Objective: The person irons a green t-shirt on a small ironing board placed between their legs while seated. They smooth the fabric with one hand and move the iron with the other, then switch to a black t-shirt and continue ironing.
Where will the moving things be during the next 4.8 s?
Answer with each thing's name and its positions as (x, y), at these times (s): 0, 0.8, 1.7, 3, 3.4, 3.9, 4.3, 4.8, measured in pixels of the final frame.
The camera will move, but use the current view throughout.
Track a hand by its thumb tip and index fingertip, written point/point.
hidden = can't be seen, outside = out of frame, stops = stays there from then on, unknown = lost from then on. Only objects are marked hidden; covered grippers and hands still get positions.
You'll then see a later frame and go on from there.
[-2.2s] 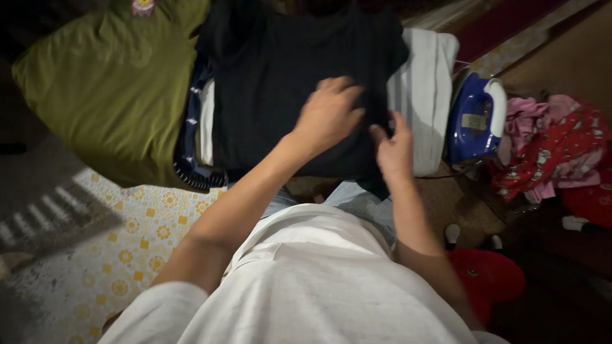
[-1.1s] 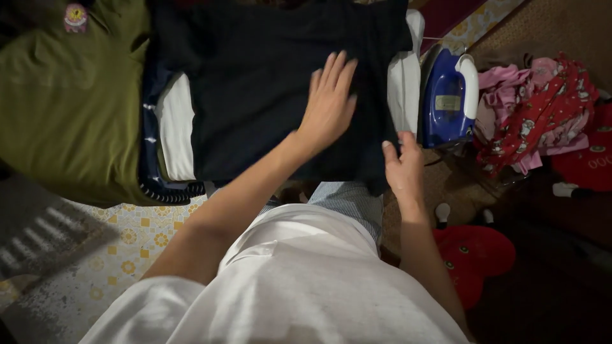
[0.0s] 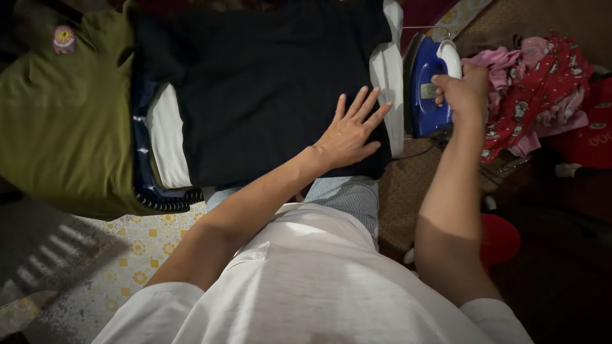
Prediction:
black t-shirt: (275, 91) (275, 91) (275, 91) (275, 91) (278, 98) (262, 98) (266, 91) (269, 86)
blue iron with white handle: (431, 89) (382, 132) (360, 137) (313, 75) (335, 111) (237, 87) (296, 112) (214, 125)
left hand: (376, 145)/(390, 102) (316, 98)/(307, 59) (291, 92)/(285, 63) (224, 111)/(206, 89) (217, 91)/(190, 58) (195, 111)/(154, 85) (189, 136)/(189, 139) (187, 140)/(185, 142)
right hand: (437, 78)/(441, 74) (382, 120)/(390, 122) (353, 122)/(369, 127) (296, 52)/(314, 58) (322, 95)/(335, 103) (213, 72)/(233, 65) (278, 106)/(295, 99) (192, 117)/(213, 108)

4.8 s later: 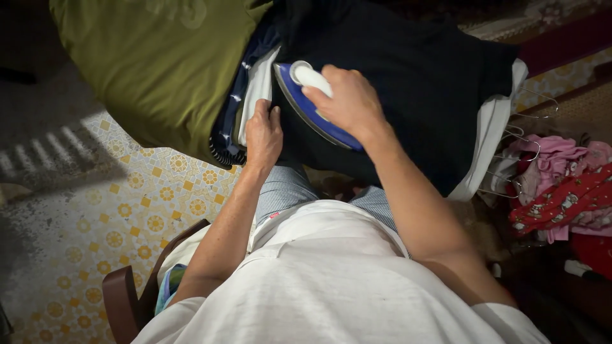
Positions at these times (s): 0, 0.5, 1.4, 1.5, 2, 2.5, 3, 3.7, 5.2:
blue iron with white handle: (318, 105) (397, 131) (328, 116) (329, 117) (371, 143) (311, 117) (409, 146) (342, 84) (432, 138)
left hand: (276, 107)/(271, 107) (277, 115)/(272, 106) (276, 125)/(271, 109) (276, 126)/(270, 108) (276, 129)/(266, 108) (269, 130)/(265, 113) (333, 130)/(311, 92) (332, 132)/(296, 97) (354, 107)/(356, 74)
right hand: (308, 91)/(327, 89) (393, 117)/(407, 121) (301, 93)/(319, 76) (300, 92)/(321, 76) (363, 131)/(379, 134) (300, 102)/(318, 99) (409, 133)/(421, 140) (334, 68)/(351, 64) (430, 131)/(435, 127)

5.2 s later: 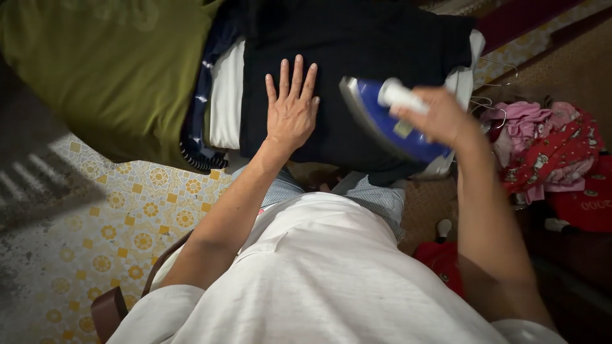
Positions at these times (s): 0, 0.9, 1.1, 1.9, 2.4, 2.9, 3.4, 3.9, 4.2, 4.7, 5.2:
blue iron with white handle: (396, 121) (397, 123) (371, 158) (379, 70) (424, 121) (417, 67) (415, 67) (413, 99) (409, 141) (385, 82) (357, 123)
left hand: (316, 99)/(312, 65) (314, 98)/(315, 65) (314, 98)/(317, 66) (346, 113)/(324, 67) (347, 112)/(323, 68) (345, 112)/(322, 68) (344, 112)/(321, 69) (343, 112)/(321, 68) (343, 111)/(323, 67) (322, 112)/(310, 74) (280, 104)/(265, 72)
right hand: (392, 115)/(398, 110) (394, 116)/(402, 110) (373, 167)/(385, 158) (379, 45)/(393, 56) (429, 101)/(434, 109) (426, 35)/(433, 44) (417, 26)/(434, 14) (414, 76)/(427, 82) (407, 122)/(418, 133) (382, 56)/(397, 63) (348, 107)/(363, 107)

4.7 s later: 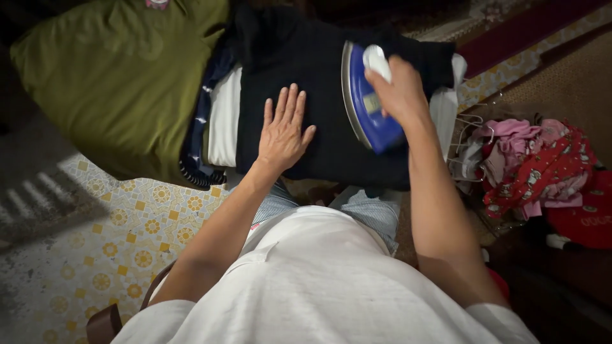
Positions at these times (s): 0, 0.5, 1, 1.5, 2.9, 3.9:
blue iron with white handle: (371, 97) (345, 137) (342, 113) (365, 111) (311, 77) (277, 120)
left hand: (313, 127)/(301, 91) (273, 119)/(258, 90) (270, 93)/(239, 55) (256, 52)/(267, 35) (251, 113)/(229, 76) (239, 139)/(241, 128)
right hand: (366, 73)/(381, 80) (336, 122)/(351, 121) (338, 95)/(355, 92) (361, 90)/(374, 100) (297, 54)/(313, 52) (260, 105)/(277, 96)

